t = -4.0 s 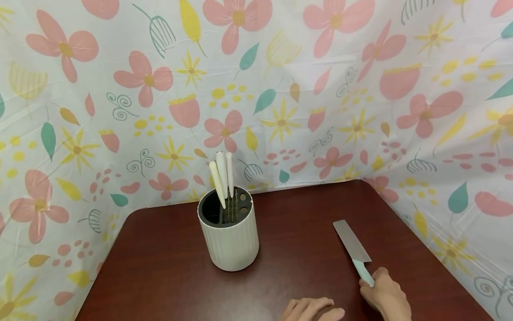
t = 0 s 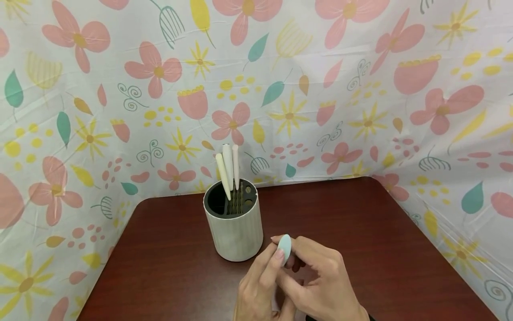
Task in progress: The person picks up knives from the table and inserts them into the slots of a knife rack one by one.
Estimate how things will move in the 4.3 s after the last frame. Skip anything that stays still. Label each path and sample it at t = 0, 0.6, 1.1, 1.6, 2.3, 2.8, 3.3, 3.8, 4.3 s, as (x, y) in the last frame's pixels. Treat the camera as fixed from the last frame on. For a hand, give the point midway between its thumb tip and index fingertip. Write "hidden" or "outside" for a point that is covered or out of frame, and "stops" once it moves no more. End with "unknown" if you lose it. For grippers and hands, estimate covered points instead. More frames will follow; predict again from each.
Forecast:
knife with light blue handle: (284, 249) (276, 260) (264, 251) (246, 242) (232, 233) (221, 234) (214, 232) (218, 220) (213, 197)
left hand: (295, 268) (285, 273) (273, 263) (258, 252) (248, 246) (236, 245) (225, 243) (228, 233) (225, 204)
right hand: (280, 254) (273, 273) (262, 266) (274, 209) (258, 191) stops

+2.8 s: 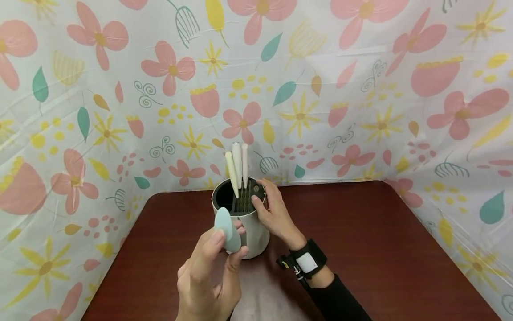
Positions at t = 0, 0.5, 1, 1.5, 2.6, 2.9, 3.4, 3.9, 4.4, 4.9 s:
knife with light blue handle: (228, 231) (221, 228) (225, 217) (221, 194) (231, 182) (231, 180) (236, 178) (237, 179) stops
left hand: (243, 242) (232, 240) (235, 230) (233, 202) (242, 189) (243, 186) (246, 182) (247, 182) stops

